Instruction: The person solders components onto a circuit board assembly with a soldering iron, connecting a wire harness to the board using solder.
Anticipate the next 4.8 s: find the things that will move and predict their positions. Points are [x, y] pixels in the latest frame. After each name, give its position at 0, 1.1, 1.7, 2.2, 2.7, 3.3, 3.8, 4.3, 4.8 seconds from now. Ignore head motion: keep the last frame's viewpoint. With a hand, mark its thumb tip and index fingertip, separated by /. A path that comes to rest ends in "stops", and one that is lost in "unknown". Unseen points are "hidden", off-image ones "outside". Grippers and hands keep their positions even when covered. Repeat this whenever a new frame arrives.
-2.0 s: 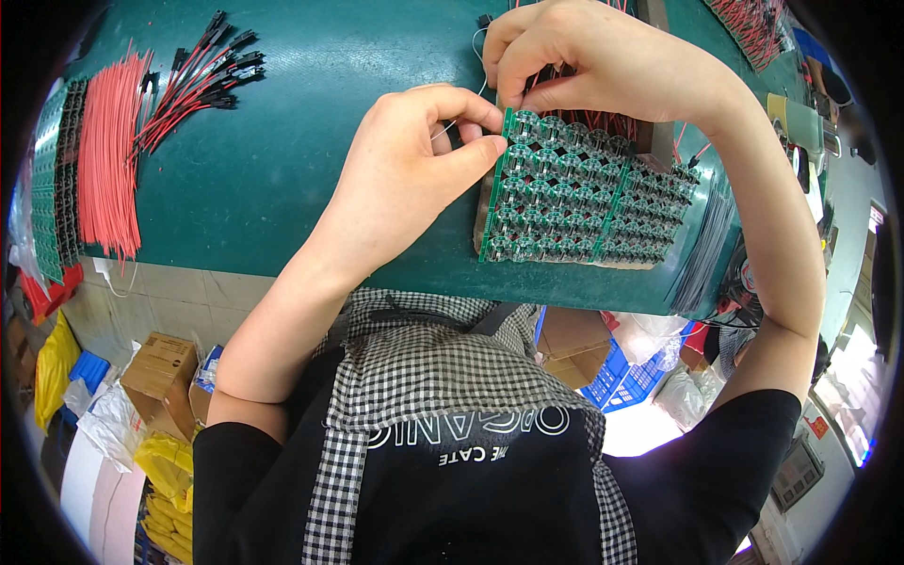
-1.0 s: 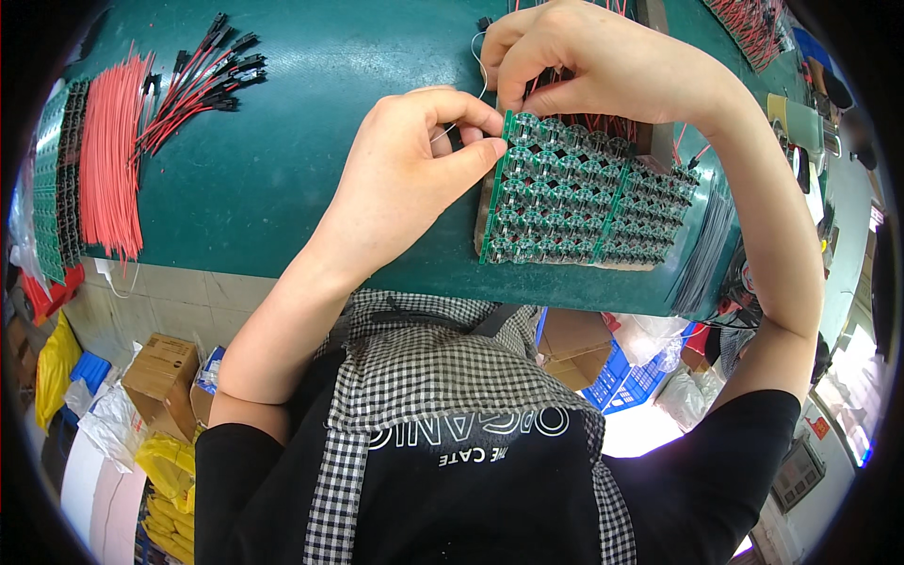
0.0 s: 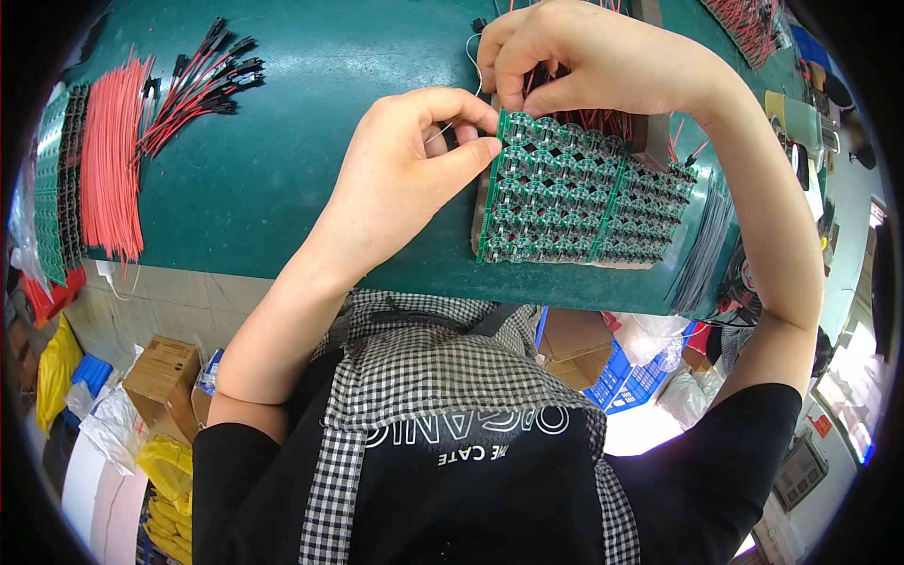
thin silver solder wire: [445, 129] [440, 130] [442, 129] [443, 132] [439, 130] [449, 116] [425, 139] [476, 355] [517, 346]
left hand: [494, 146]/[492, 133] [490, 146]/[484, 133] [490, 146]/[484, 133] [487, 142]/[486, 133] [482, 142]/[481, 131] [482, 131]/[479, 117] [410, 147]/[444, 134] [428, 338]/[451, 345] [437, 326]/[472, 282]
right hand: [533, 116]/[522, 107] [528, 112]/[516, 106] [533, 114]/[513, 108] [524, 112]/[515, 104] [522, 105]/[500, 95] [688, 225]/[686, 197] [629, 368]/[638, 327] [576, 356]/[588, 333] [541, 352]/[559, 342]

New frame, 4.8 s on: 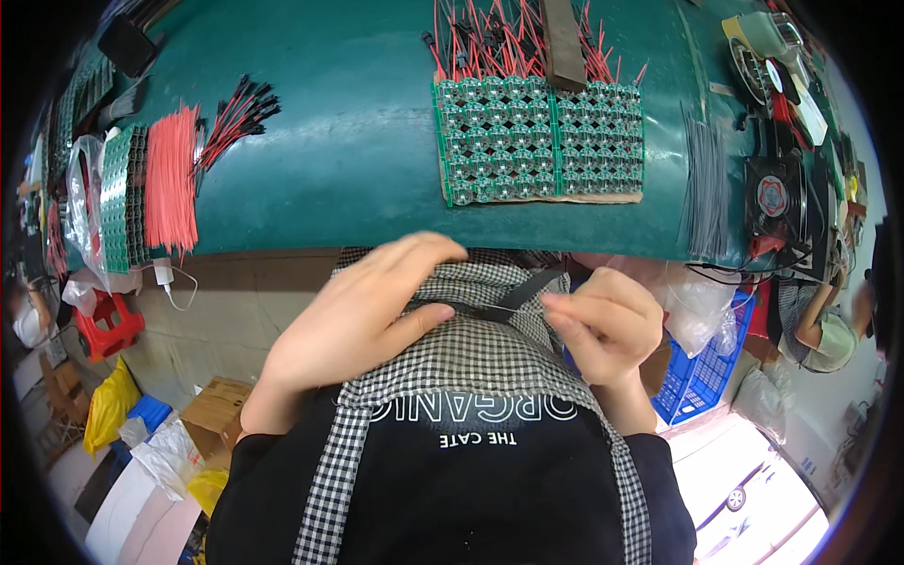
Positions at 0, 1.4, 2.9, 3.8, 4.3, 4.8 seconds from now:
soldering iron: hidden hidden [545, 205] [546, 255] [533, 238] [549, 265]
thin silver solder wire: [508, 311] [315, 214] [428, 133] [428, 163] [436, 159] [426, 185]
left hand: [432, 301]/[457, 255] [318, 215]/[318, 206] [420, 146]/[419, 135] [419, 177]/[415, 168] [429, 173]/[426, 164] [430, 190]/[424, 182]
right hand: [537, 317]/[546, 297] [859, 285]/[856, 271] [542, 225]/[551, 190] [549, 275]/[560, 246] [531, 264]/[537, 229] [551, 295]/[563, 266]

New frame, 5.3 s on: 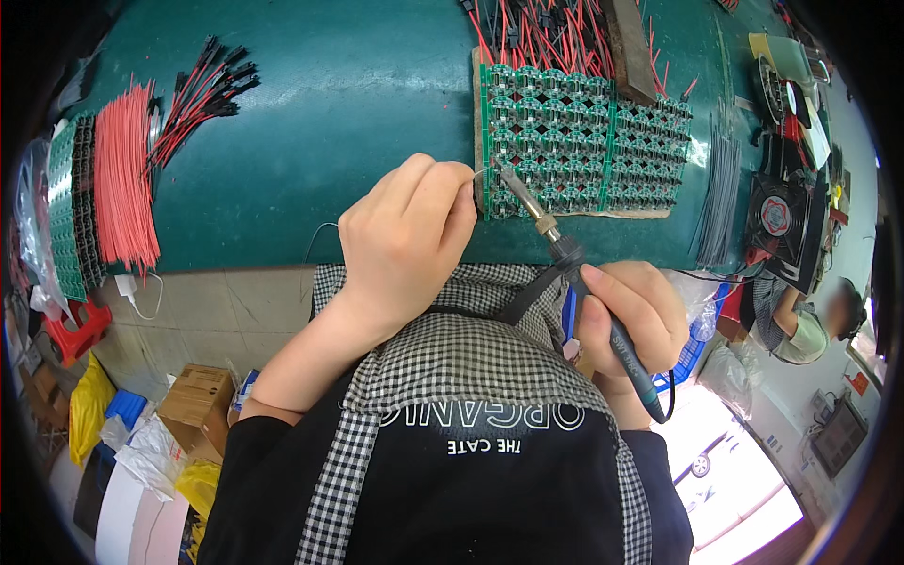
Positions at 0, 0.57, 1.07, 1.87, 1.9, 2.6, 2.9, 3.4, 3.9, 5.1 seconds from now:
soldering iron: [579, 275] [555, 268] [591, 239] [564, 237] [562, 237] [580, 301] [569, 290] [550, 291] [556, 315] [561, 319]
thin silver solder wire: [470, 175] [475, 157] [467, 130] [453, 139] [451, 139] [462, 201] [471, 191] [461, 191] [470, 216] [465, 219]
left hand: [461, 188]/[459, 185] [460, 170]/[462, 164] [456, 145]/[456, 133] [440, 150]/[440, 142] [437, 150]/[437, 143] [445, 205]/[453, 200] [458, 202]/[458, 198] [460, 196]/[458, 190] [460, 225]/[458, 221] [456, 232]/[457, 228]
right hand: [582, 289]/[592, 268] [546, 293]/[560, 270] [590, 261]/[604, 230] [543, 274]/[564, 234] [542, 270]/[563, 232] [571, 336]/[594, 306] [564, 321]/[581, 296] [541, 322]/[551, 303] [558, 344]/[567, 324] [564, 342]/[574, 324]

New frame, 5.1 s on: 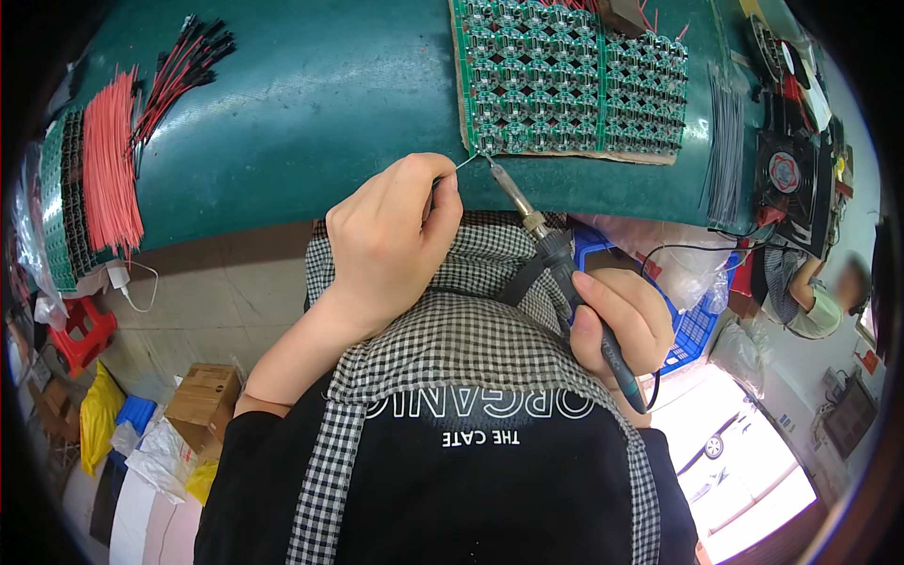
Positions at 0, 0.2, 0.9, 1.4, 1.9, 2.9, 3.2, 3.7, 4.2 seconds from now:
soldering iron: [565, 271] [558, 261] [576, 262] [571, 266] [596, 256] [576, 241] [580, 240] [583, 254] [580, 242]
thin silver solder wire: [452, 169] [452, 171] [476, 159] [475, 162] [467, 138] [480, 129] [471, 128] stops
left hand: [444, 185]/[444, 178] [445, 183]/[444, 176] [464, 170]/[463, 166] [464, 172]/[463, 169] [461, 151]/[459, 143] [473, 143]/[472, 135] [459, 146]/[460, 137] stops
right hand: [571, 299]/[580, 275] [563, 295]/[570, 269] [579, 294]/[591, 267] [574, 294]/[584, 269] [600, 291]/[612, 261] [573, 276]/[586, 247] [586, 277]/[598, 248] [587, 282]/[601, 263] [587, 271]/[600, 242]

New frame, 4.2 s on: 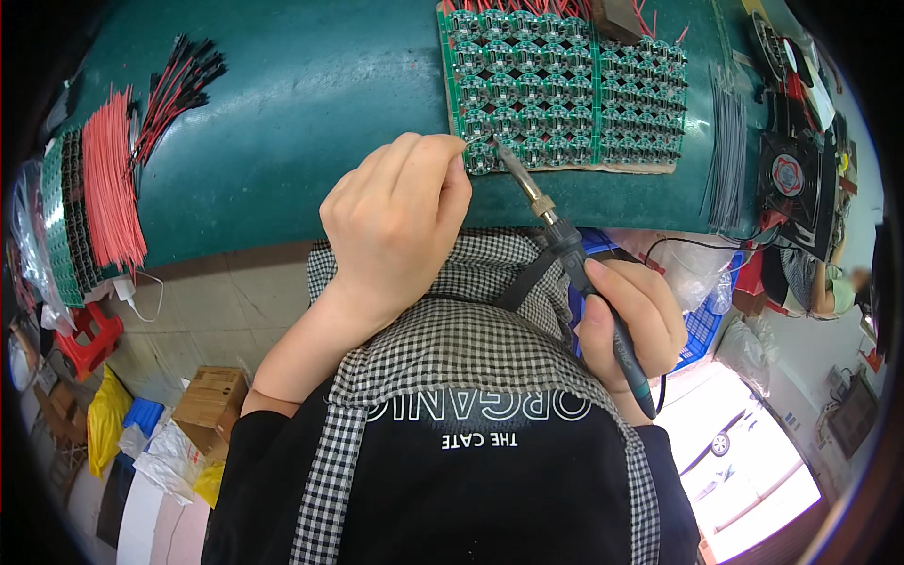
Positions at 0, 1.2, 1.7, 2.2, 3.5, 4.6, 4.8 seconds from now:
soldering iron: [573, 258] [599, 247] [586, 226] [598, 237] [546, 249] [592, 193] [579, 195]
thin silver solder wire: [465, 145] [458, 122] [469, 112] [453, 121] [430, 125] [467, 81] [469, 78]
left hand: [451, 164]/[450, 153] [436, 142]/[440, 127] [452, 136]/[457, 117] [447, 135]/[446, 121] [428, 133]/[419, 128] [457, 97]/[450, 90] [461, 96]/[452, 91]
right hand: [581, 287]/[593, 260] [608, 284]/[618, 253] [586, 262]/[598, 225] [599, 261]/[614, 236] [550, 277]/[538, 248] [598, 233]/[608, 191] [578, 239]/[588, 195]

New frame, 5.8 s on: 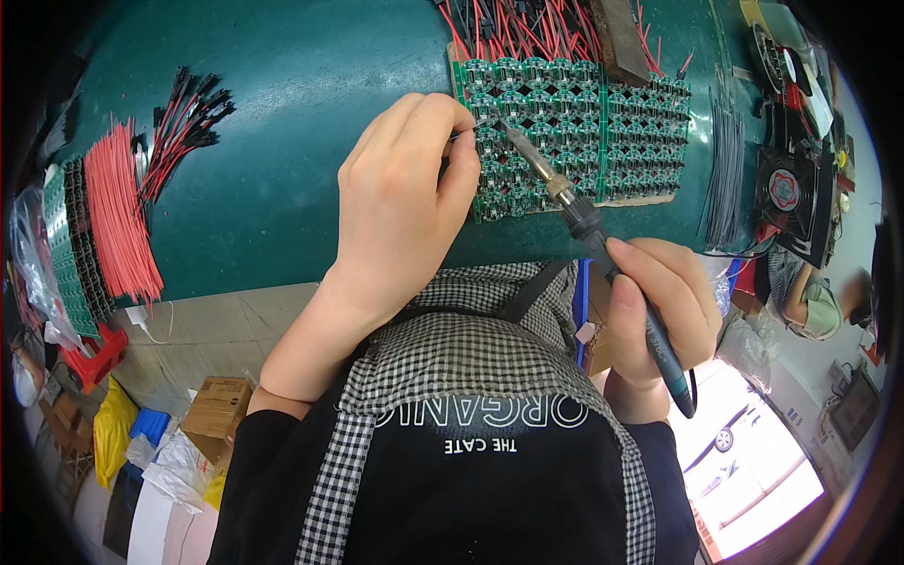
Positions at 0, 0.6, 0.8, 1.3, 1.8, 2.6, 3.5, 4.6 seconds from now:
soldering iron: [600, 249] [588, 246] [566, 253] [629, 205] [629, 206] [606, 209] [597, 218] [568, 229]
thin silver solder wire: [468, 130] [475, 127] [476, 128] [446, 96] [476, 97] [472, 102] [471, 97] [453, 107]
left hand: [461, 141]/[457, 132] [465, 141]/[459, 137] [457, 140]/[455, 138] [437, 107]/[435, 99] [461, 108]/[462, 100] [457, 114]/[460, 105] [459, 108]/[457, 96] [447, 113]/[441, 107]
right hand: [609, 270]/[617, 238] [595, 274]/[602, 239] [576, 279]/[575, 253] [653, 232]/[644, 200] [645, 232]/[651, 203] [610, 247]/[625, 207] [606, 244]/[616, 209] [572, 248]/[577, 216]

